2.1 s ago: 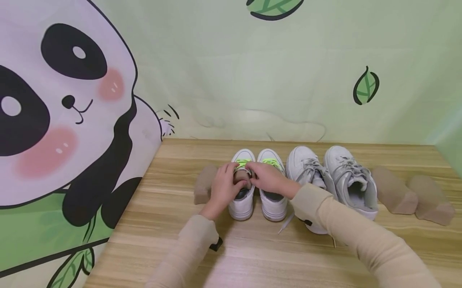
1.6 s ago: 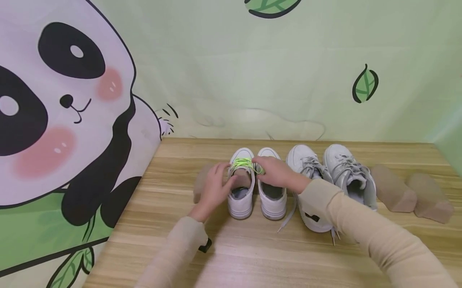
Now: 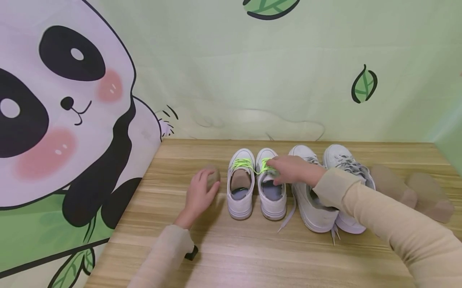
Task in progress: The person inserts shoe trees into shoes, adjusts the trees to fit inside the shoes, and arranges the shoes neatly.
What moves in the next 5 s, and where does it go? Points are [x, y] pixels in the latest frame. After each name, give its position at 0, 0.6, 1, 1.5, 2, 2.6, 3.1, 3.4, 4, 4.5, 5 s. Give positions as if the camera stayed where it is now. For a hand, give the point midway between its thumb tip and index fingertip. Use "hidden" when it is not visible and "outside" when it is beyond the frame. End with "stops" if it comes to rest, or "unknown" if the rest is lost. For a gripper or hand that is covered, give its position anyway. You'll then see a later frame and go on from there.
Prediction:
left hand: [215, 174] [212, 177] [212, 178] [211, 182] [210, 184] stops

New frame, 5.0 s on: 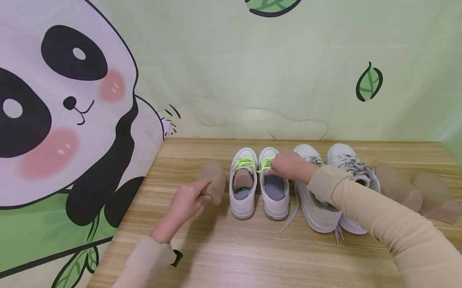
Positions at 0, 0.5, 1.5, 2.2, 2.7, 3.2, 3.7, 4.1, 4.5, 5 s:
brown foam shoe tree: [212, 181] [221, 181] [236, 185] [238, 187] [240, 189] [243, 191] [251, 195] [262, 196] [272, 196] [275, 195]
left hand: [211, 186] [218, 186] [230, 192] [232, 193] [233, 194] [235, 196] [242, 200] [252, 201] [260, 200] [264, 196]

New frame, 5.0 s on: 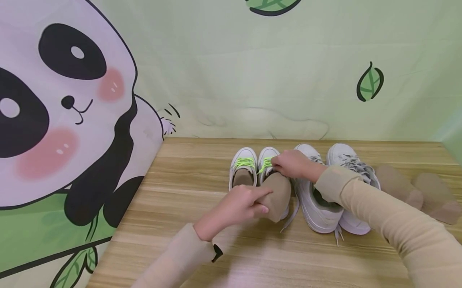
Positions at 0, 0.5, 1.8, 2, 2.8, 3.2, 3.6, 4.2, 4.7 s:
brown foam shoe tree: [275, 195] [278, 193] [280, 191] [280, 191] [279, 188] [278, 186] stops
left hand: [264, 196] [268, 191] [274, 193] [274, 194] [273, 193] [273, 192] [273, 188] [273, 185] [273, 182]

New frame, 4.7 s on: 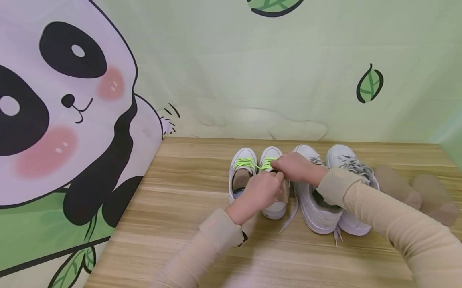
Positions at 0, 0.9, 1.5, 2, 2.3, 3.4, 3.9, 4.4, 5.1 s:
left hand: [273, 183] [274, 176] [273, 176] [271, 174] [271, 172] [271, 170] [271, 171] stops

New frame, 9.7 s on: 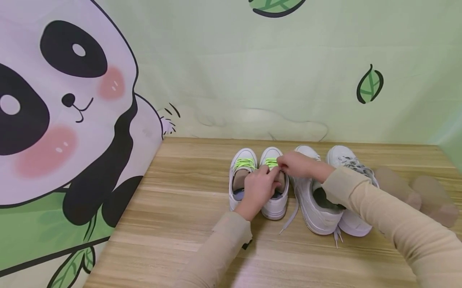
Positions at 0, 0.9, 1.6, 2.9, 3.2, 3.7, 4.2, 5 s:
left hand: [273, 173] [271, 171] [268, 172] [256, 170] [260, 170] [264, 171] [269, 172] [278, 175]
right hand: [277, 167] [281, 166] [279, 167] [278, 174] [278, 174] [284, 172] [293, 171] [304, 167]

